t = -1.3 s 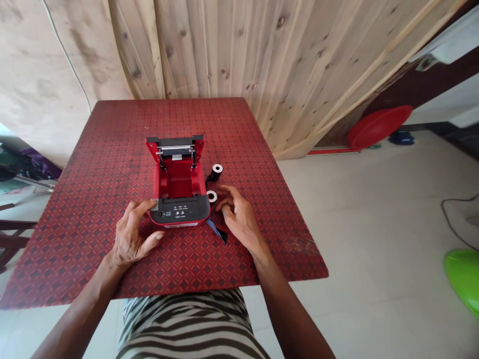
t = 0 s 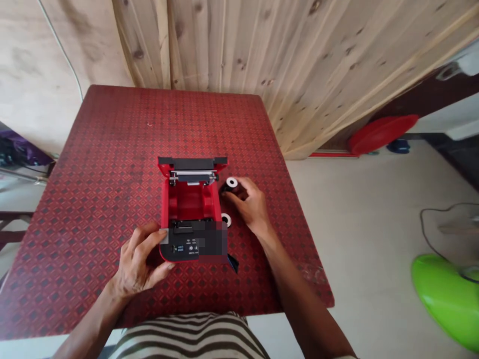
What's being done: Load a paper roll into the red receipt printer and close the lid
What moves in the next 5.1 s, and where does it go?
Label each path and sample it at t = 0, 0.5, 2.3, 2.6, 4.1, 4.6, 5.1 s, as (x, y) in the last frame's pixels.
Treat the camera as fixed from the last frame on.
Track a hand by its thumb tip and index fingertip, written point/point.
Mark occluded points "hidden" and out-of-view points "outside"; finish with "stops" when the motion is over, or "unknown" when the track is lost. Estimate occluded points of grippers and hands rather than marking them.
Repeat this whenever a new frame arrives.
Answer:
black paper roll with white end: (230, 186) (239, 234) (187, 204) (189, 201) (190, 204) hidden hidden
left hand: (170, 258)/(163, 230) (170, 258)/(166, 229) (145, 236)/(140, 193) (181, 229)/(178, 207) unknown
right hand: (222, 190)/(226, 180) (233, 231)/(210, 211) (199, 231)/(193, 227) (199, 227)/(192, 222) (207, 232)/(193, 230) (208, 238)/(194, 232) (205, 237)/(193, 230)

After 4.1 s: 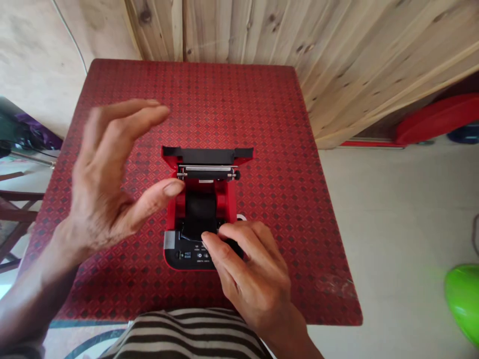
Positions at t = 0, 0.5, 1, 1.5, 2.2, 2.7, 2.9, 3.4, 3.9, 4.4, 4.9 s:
red and black receipt printer: (202, 208) (206, 213) (204, 216) (203, 218) (204, 218) (203, 215) (205, 215) (202, 210) stops
black paper roll with white end: (201, 206) hidden hidden hidden hidden (198, 209) (198, 209) (194, 206) (204, 210) (251, 181) (247, 181)
right hand: (219, 242)/(203, 238) (220, 249)/(204, 241) (217, 247)/(202, 238) (263, 238)/(258, 227) (247, 230)/(237, 227) (244, 226)/(235, 222) (247, 224)/(237, 219) (199, 203)/(194, 205) (206, 216)/(201, 208) (245, 185)/(253, 177) (260, 215)/(257, 203)

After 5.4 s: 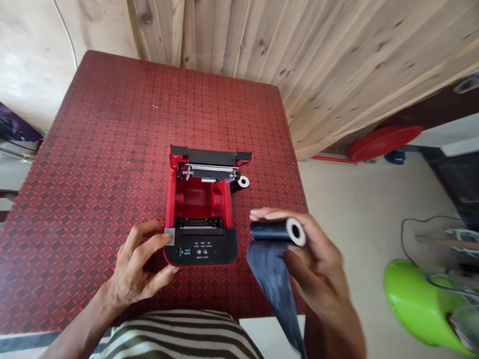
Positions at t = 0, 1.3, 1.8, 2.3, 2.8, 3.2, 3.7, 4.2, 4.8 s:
black paper roll with long loose tail: (278, 232) (194, 206) (190, 207) (198, 204) (205, 215) hidden hidden hidden hidden
left hand: (172, 258)/(168, 237) (171, 260)/(170, 238) (172, 261)/(170, 235) (159, 220)/(135, 161) (195, 227)/(195, 168) (199, 282)/(197, 216) (202, 276)/(200, 217) (172, 266)/(153, 230) (175, 264)/(168, 241)
right hand: (273, 238)/(263, 218) (203, 203)/(193, 207) (205, 212)/(178, 203) (206, 234)/(198, 235) (222, 241)/(203, 236) (221, 248)/(202, 239) (212, 247)/(208, 236) (250, 226)/(238, 226) (237, 223)/(229, 227)

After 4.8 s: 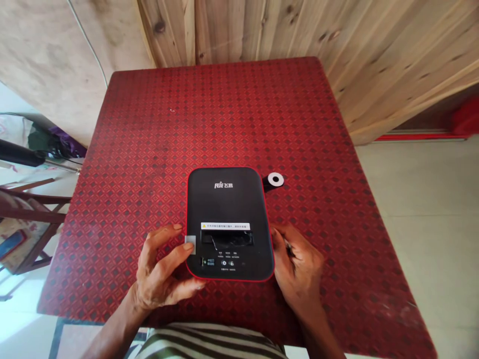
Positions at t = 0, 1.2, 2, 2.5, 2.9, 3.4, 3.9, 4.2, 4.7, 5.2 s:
red and black receipt printer: (228, 222) (224, 212) stops
black paper roll with white end: (273, 182) (273, 182) (273, 182) (273, 182) (273, 182) (273, 182) (416, 323) (216, 214) (219, 207) (214, 210)
black paper roll with long loose tail: hidden (211, 207) (214, 206) (292, 261) (272, 264) (274, 267) stops
left hand: (197, 275)/(188, 249) (193, 268)/(189, 248) (192, 265)/(189, 247) (195, 261)/(190, 246) (194, 263)/(188, 244) (194, 262)/(189, 244) (195, 268)/(189, 245) (195, 271)/(191, 248) (194, 270)/(191, 247) (178, 266)/(164, 222)
right hand: (270, 230)/(260, 235) (247, 220)/(223, 211) (227, 211)/(219, 213) (289, 269)/(288, 250) (270, 272)/(264, 251) (265, 196)/(272, 174) (324, 286)/(280, 244) (228, 222)/(215, 217) (227, 205)/(217, 212) (231, 253)/(213, 242)

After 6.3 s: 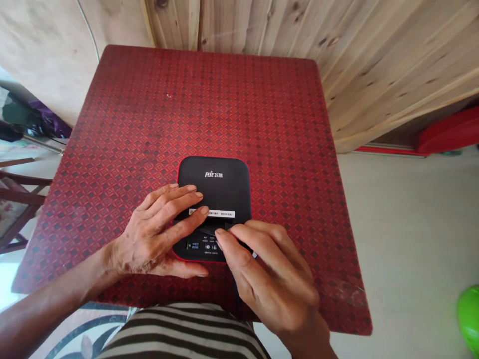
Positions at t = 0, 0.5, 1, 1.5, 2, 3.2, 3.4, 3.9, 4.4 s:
black paper roll with white end: hidden hidden hidden hidden (210, 202) (286, 186) (279, 180) (257, 184) (257, 184)
left hand: (206, 271)/(207, 212) (188, 266)/(173, 225) (187, 251)/(179, 228) (185, 252)/(176, 225) (186, 251)/(178, 225) (183, 247)/(176, 225) (183, 246)/(177, 225) (185, 247)/(178, 225) (186, 250)/(178, 225)
right hand: (231, 245)/(216, 237) (266, 203)/(259, 200) (260, 201)/(254, 198) (260, 200)/(255, 197) (265, 201)/(259, 199) (267, 196)/(275, 178) (273, 185)/(279, 170) (263, 201)/(267, 182) (248, 255)/(246, 245)

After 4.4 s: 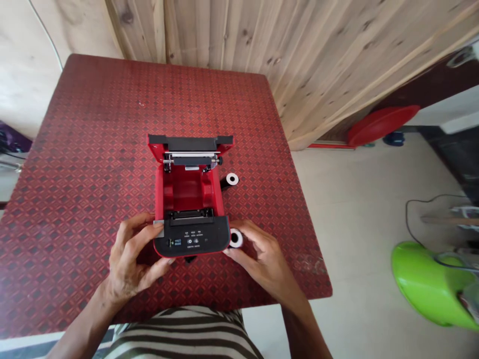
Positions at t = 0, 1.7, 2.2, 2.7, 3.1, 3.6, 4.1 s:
black paper roll with long loose tail: (234, 238) (181, 196) (186, 195) hidden hidden hidden hidden
left hand: (170, 249)/(160, 225) (160, 264)/(146, 229) (155, 163)/(160, 104) (191, 262)/(189, 209) (194, 264)/(194, 210) (149, 265)/(141, 225) (164, 253)/(156, 230)
right hand: (228, 245)/(225, 236) (182, 225)/(173, 222) (199, 227)/(195, 233) (215, 240)/(196, 230) (212, 238)/(202, 228) (230, 211)/(226, 204) (228, 208)/(222, 206)

